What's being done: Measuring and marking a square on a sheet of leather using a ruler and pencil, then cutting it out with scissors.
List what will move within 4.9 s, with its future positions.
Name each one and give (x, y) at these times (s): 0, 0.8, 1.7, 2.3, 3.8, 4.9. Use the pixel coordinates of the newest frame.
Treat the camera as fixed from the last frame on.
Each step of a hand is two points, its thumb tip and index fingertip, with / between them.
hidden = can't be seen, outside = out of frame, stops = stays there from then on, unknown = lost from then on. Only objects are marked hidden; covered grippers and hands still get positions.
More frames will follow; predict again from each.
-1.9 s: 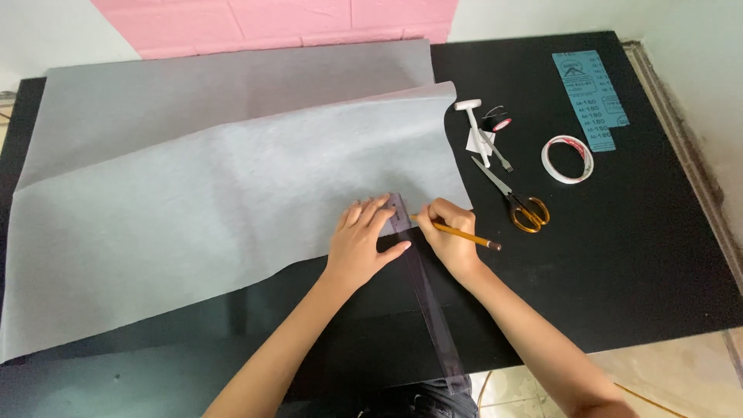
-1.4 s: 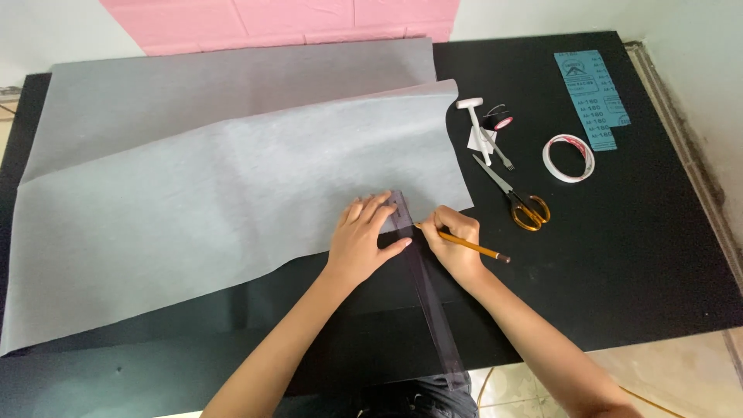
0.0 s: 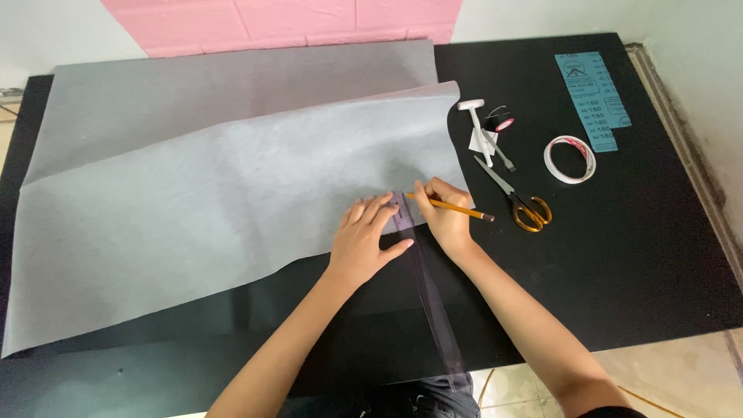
large gray leather sheet: (237, 173) (237, 173) (232, 186) (237, 175) (251, 167) (251, 167)
translucent purple ruler: (431, 286) (434, 298) (520, 330) (505, 249) (494, 232) (494, 233)
yellow pencil: (449, 207) (472, 315) (539, 353) (523, 269) (531, 251) (525, 251)
left hand: (409, 243)/(395, 210) (414, 267)/(382, 236) (345, 276)/(351, 232) (299, 298)/(302, 266) (444, 289)/(427, 251) (377, 270)/(366, 234)
right hand: (420, 184)/(426, 210) (456, 293)/(445, 262) (553, 349)/(515, 321) (503, 257)/(489, 242) (501, 240)/(500, 224) (498, 239)/(494, 217)

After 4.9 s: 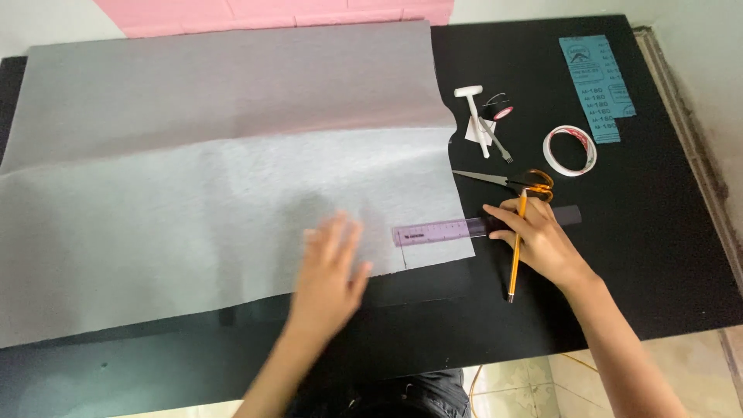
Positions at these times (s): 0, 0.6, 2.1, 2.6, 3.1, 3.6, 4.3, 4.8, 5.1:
translucent purple ruler: (488, 225) (497, 225) (496, 250) stops
yellow pencil: (518, 245) (525, 250) (525, 275) (528, 277) stops
left hand: (365, 263)/(355, 226) (120, 263)/(25, 289) (426, 308)/(415, 269) (424, 308)/(414, 269) (424, 308)/(415, 269) (419, 306)/(414, 269) stops
right hand: (491, 232)/(488, 209) (499, 240)/(501, 219) (500, 262)/(497, 247) (499, 263)/(499, 249) stops

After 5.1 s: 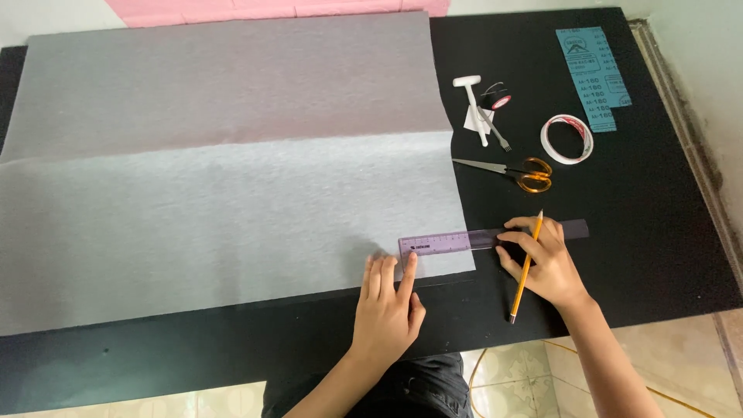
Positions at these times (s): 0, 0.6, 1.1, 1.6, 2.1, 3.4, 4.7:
yellow pencil: (527, 266) (527, 265) (528, 265) (528, 265) (528, 265) (517, 209) (513, 207)
left hand: (414, 294)/(414, 256) (414, 293)/(414, 256) (414, 293)/(414, 255) (415, 294)/(415, 255) (413, 296)/(415, 256) (445, 289)/(428, 244) (438, 288)/(431, 249)
right hand: (499, 249)/(501, 239) (499, 249)/(502, 239) (499, 249)/(500, 238) (499, 248)/(501, 238) (499, 249)/(501, 238) (482, 185)/(461, 205) (479, 183)/(467, 208)

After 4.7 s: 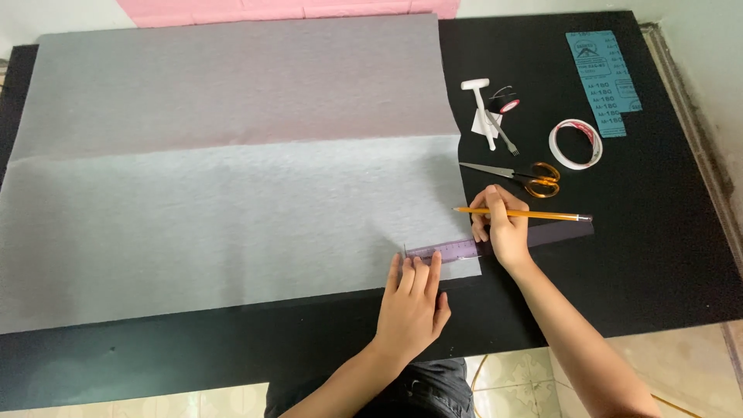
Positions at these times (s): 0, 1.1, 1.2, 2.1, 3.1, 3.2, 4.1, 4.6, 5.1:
yellow pencil: (522, 214) (526, 214) (528, 214) (530, 213) (466, 230) (467, 230) (482, 231) (527, 228) (585, 236)
right hand: (488, 189)/(475, 213) (494, 190)/(479, 212) (495, 189)/(480, 211) (495, 188)/(480, 210) (425, 221)/(442, 243) (424, 222)/(441, 243) (438, 226)/(467, 244) (480, 222)/(497, 243) (549, 219)/(537, 226)

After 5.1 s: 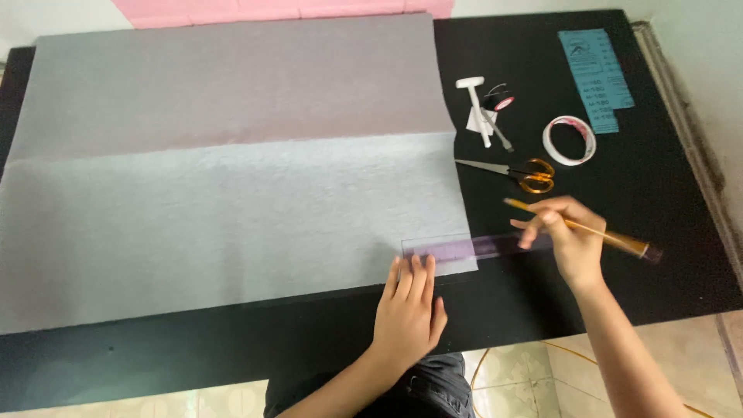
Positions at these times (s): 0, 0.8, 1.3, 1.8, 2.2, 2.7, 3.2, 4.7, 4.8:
large gray leather sheet: (233, 152) (233, 152) (233, 152) (228, 154) (225, 154) stops
translucent purple ruler: (497, 245) (540, 360) (542, 231) (521, 231) (521, 230) (529, 212) stops
yellow pencil: (577, 226) (571, 372) (561, 254) (549, 255) (534, 245) (555, 238) (589, 215) (607, 182) (605, 192)
left hand: (442, 301)/(433, 259) (408, 343)/(412, 313) (375, 282)/(373, 262) (368, 273)/(366, 272) (364, 274)/(360, 279) (359, 274)/(357, 280) (424, 310)/(410, 256) (367, 284)/(361, 264) (367, 284)/(361, 263)
right hand: (542, 211)/(530, 219) (561, 344)/(535, 323) (529, 223)/(534, 205) (517, 222)/(529, 202) (513, 214)/(513, 206) (550, 191)/(559, 176) (583, 174)/(589, 156) (594, 170)/(602, 158) (585, 162)/(587, 146)

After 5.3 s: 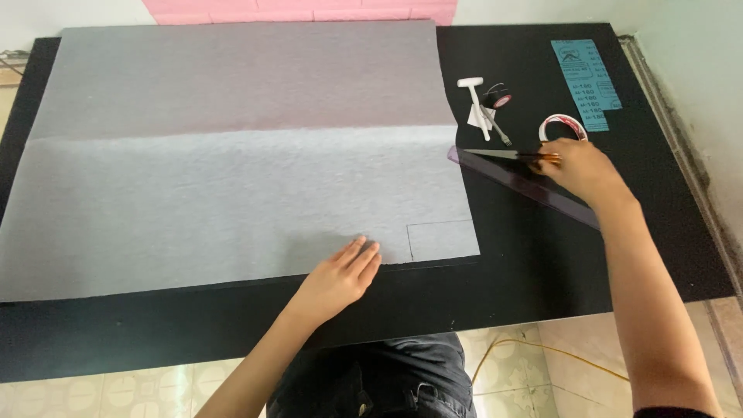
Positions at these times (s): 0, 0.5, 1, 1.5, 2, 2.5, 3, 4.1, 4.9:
orange-handled scissors: (519, 156) (538, 260) (501, 217) (510, 217) (500, 305) (434, 296) (423, 290) stops
left hand: (353, 265)/(375, 257) (370, 264)/(370, 259) (395, 285)/(394, 286) (394, 242)/(402, 230) (404, 216)/(408, 218) (408, 233)/(404, 225) (407, 243)/(406, 242) stops
right hand: (546, 166)/(543, 154) (527, 261)/(507, 279) (474, 225)/(477, 242) (481, 230)/(483, 249) (499, 327)/(473, 340) (426, 307)/(435, 342) (414, 301)/(425, 348) (411, 304)/(429, 345) (412, 306)/(430, 346)

